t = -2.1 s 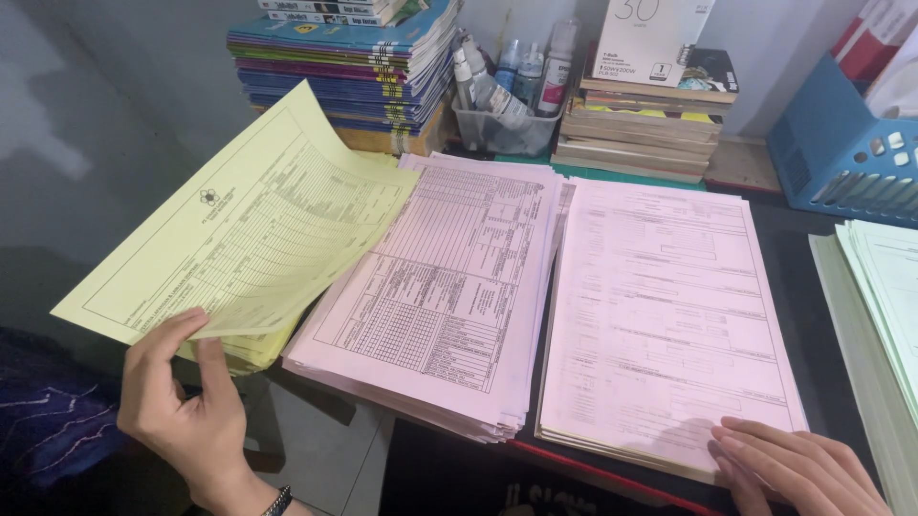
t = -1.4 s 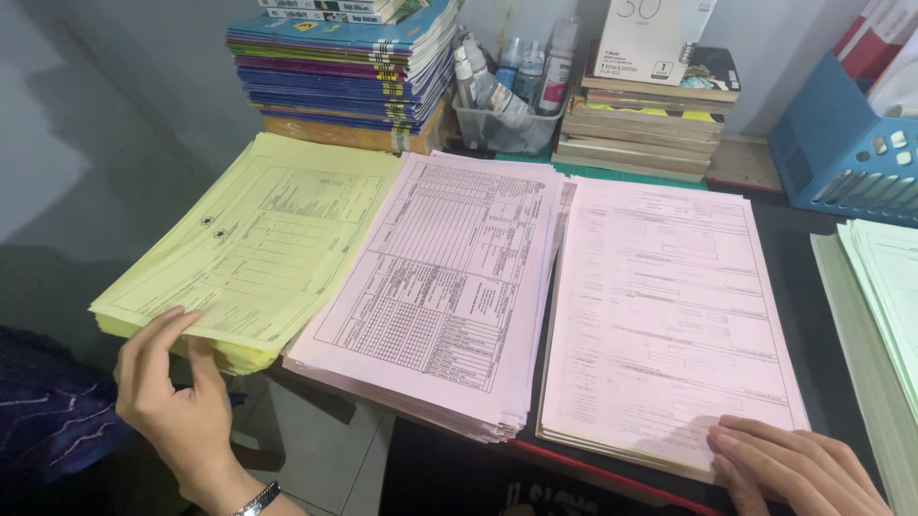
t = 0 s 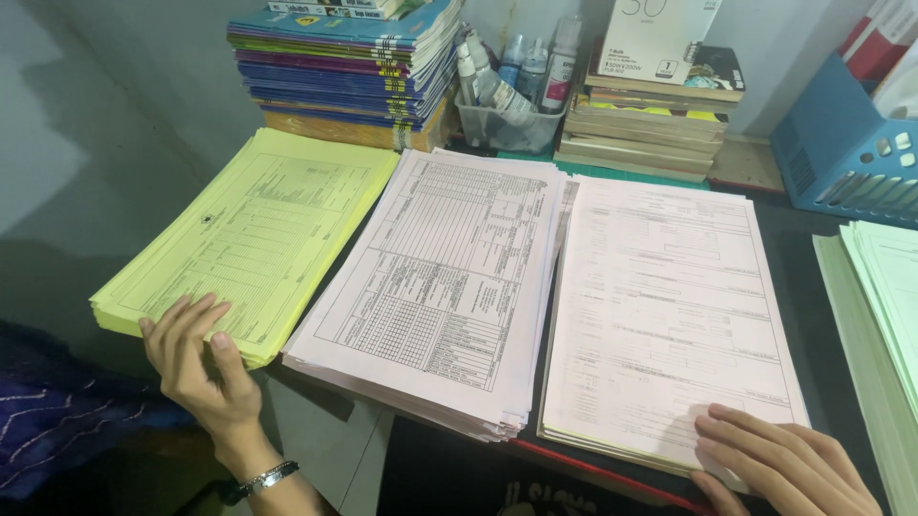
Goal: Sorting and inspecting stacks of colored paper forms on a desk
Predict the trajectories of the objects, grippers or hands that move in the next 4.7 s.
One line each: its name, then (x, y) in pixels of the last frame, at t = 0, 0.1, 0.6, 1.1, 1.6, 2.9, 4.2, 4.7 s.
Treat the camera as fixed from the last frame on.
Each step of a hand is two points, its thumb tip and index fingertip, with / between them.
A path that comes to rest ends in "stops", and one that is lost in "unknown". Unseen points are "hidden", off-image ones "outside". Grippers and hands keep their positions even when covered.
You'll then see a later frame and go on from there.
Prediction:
yellow form with emblem: (255, 236) (274, 233) stops
pink form with faint print: (668, 318) (668, 318) (674, 305) (677, 320) (659, 333) (443, 266) (449, 272) (451, 273)
yellow form with ruled lines: hidden hidden hidden (673, 190) (673, 190) (673, 190) (673, 316) (684, 319)
left hand: (217, 334)/(228, 309) (217, 335)/(227, 309) (309, 343)/(306, 317) (685, 454)/(676, 433) (622, 456)/(625, 417) (348, 351)/(371, 335) (397, 392)/(390, 339) (560, 438)/(555, 422)
right hand: (690, 475)/(696, 436) (696, 467)/(695, 439) (740, 448)/(740, 430) (736, 474)/(748, 447) outside/(735, 450) (721, 472)/(725, 437) (705, 484)/(704, 441) (727, 490)/(728, 466)

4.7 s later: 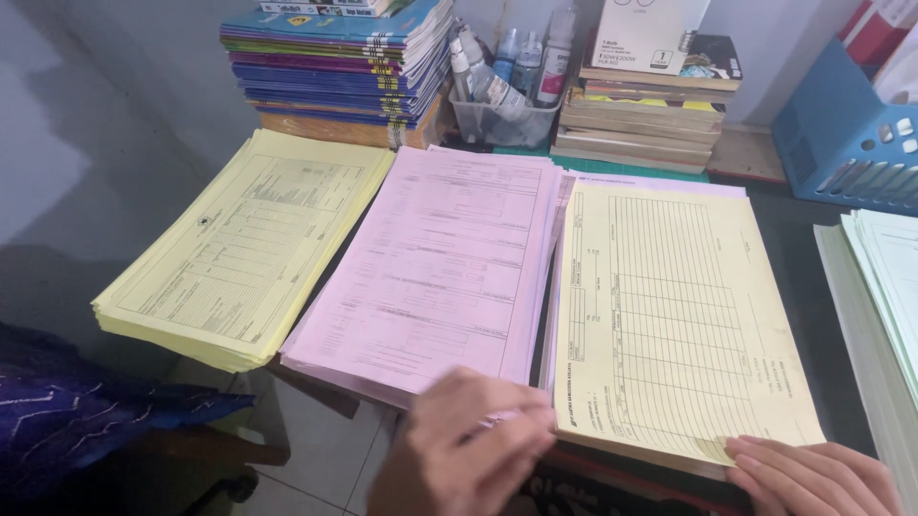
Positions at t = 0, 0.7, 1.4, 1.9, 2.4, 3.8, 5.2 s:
yellow form with ruled lines: (677, 312) (680, 313) (660, 320) (639, 358) (368, 274) (246, 239) (246, 244)
pink checklist form: (667, 183) (667, 183) (667, 183) (667, 183) (667, 183) (665, 298) (677, 307)
left hand: (549, 435)/(545, 419) (663, 454)/(665, 450) (660, 448)/(658, 441) (562, 470)/(570, 447) (311, 342)/(303, 330) (189, 347)/(203, 311) (216, 343)/(216, 300)
right hand: (724, 483)/(726, 459) (726, 483)/(755, 447) outside/(752, 468) (740, 514)/(744, 445) (683, 467)/(699, 437) (713, 437)/(705, 425) (730, 451)/(721, 434)

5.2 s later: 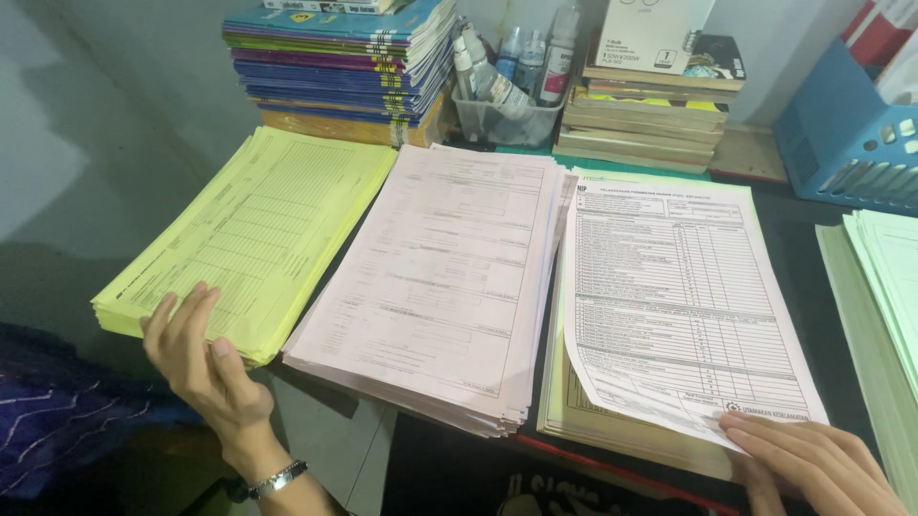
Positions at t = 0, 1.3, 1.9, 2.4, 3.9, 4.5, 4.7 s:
yellow form with ruled lines: (251, 239) (274, 232) stops
pink checklist form: (681, 304) (558, 294) (444, 266) (453, 270) (445, 275) stops
pale yellow form with grid table: (667, 179) (667, 179) (667, 179) (671, 315) (671, 306) (571, 289) (436, 240)
left hand: (221, 337)/(220, 295) (443, 344)/(458, 327) (353, 341)/(368, 321) (377, 375)/(381, 335) (635, 401)/(673, 385) (494, 363)/(510, 348) (364, 324)/(367, 308)
right hand: (732, 447)/(724, 430) (723, 441)/(728, 434) (724, 450)/(723, 438) (692, 485)/(706, 431) (741, 470)/(726, 439) (720, 446)/(723, 431) (726, 441)/(723, 430)

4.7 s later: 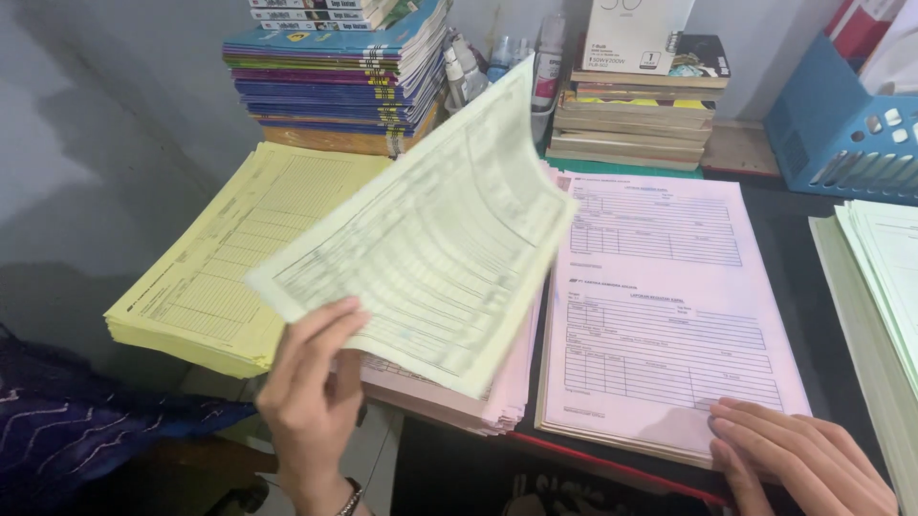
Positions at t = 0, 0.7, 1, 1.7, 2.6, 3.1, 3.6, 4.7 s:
pale yellow form with grid table: (423, 251) (273, 266) (267, 266) (245, 263) (247, 255) stops
left hand: (355, 336)/(356, 321) (190, 344)/(195, 333) (196, 341)/(200, 330) (170, 366)/(178, 331) (201, 349)/(223, 319) (199, 353)/(212, 319) (461, 420)/(478, 399) (613, 461)/(615, 416)
right hand: (713, 438)/(710, 427) (709, 444)/(707, 430) (708, 444)/(704, 428) (709, 442)/(706, 428) (709, 437)/(703, 427) (699, 480)/(693, 424) (729, 463)/(704, 441) (752, 458)/(744, 443)

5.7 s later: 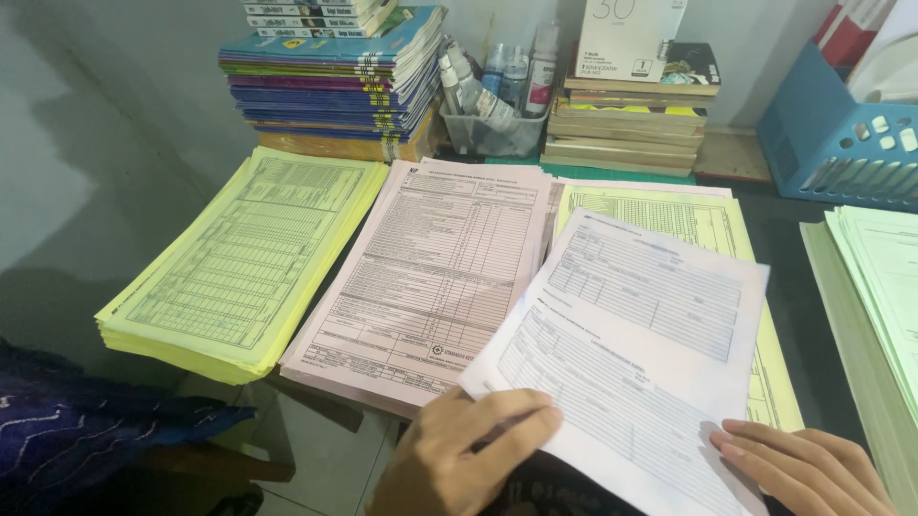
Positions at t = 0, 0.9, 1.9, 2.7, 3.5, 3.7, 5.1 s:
pink form with blue tables: (631, 344) (426, 275) (434, 276) (420, 280) stops
pale yellow form with grid table: (681, 222) (681, 222) (653, 307) (651, 310) (642, 321) (636, 313) (436, 273)
left hand: (550, 448)/(554, 420) (322, 350)/(349, 327) (397, 362)/(393, 326) (440, 362)/(433, 345) (607, 430)/(607, 429) (599, 430)/(602, 420) (351, 357)/(352, 348)
right hand: outside/(716, 445) (694, 454)/(699, 432) (709, 455)/(693, 439) (718, 464)/(705, 449) (712, 491)/(718, 453) (725, 483)/(722, 449) (670, 472)/(681, 440)

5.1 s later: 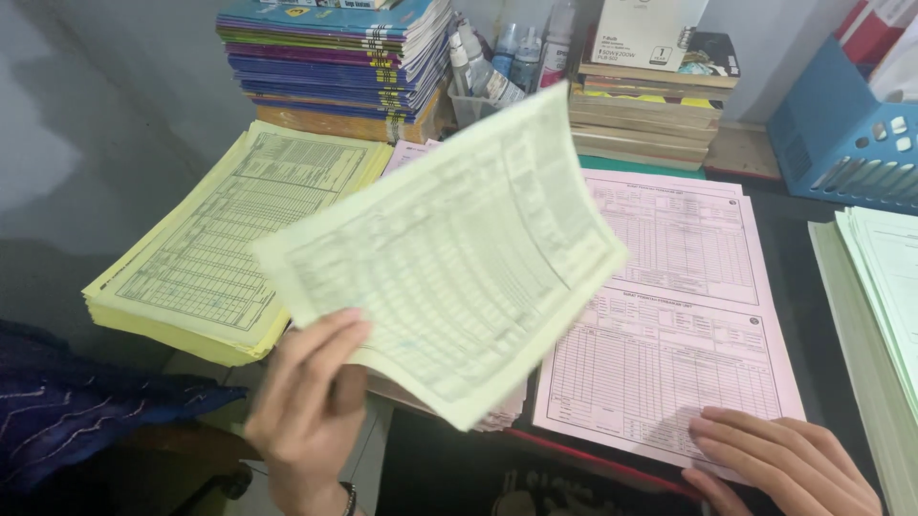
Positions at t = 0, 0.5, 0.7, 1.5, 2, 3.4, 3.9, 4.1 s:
pale yellow form with grid table: (452, 258) (243, 227) (262, 235) (244, 233) (249, 233) (257, 230) stops
pink form with two black tables: (664, 308) (664, 308) (664, 308) (664, 308) (675, 308) (607, 329) (426, 263) (419, 255)
left hand: (359, 341)/(360, 332) (195, 313)/(196, 305) (189, 325)/(200, 303) (183, 342)/(193, 302) (201, 326)/(217, 296) (517, 383)/(522, 363) (323, 318)/(343, 305) (334, 329)/(356, 314)
right hand: (679, 468)/(692, 436) (686, 459)/(689, 435) (686, 461)/(690, 436) (686, 456)/(688, 433) (720, 452)/(713, 439) (712, 466)/(715, 430) (709, 454)/(711, 436) (706, 456)/(710, 435)

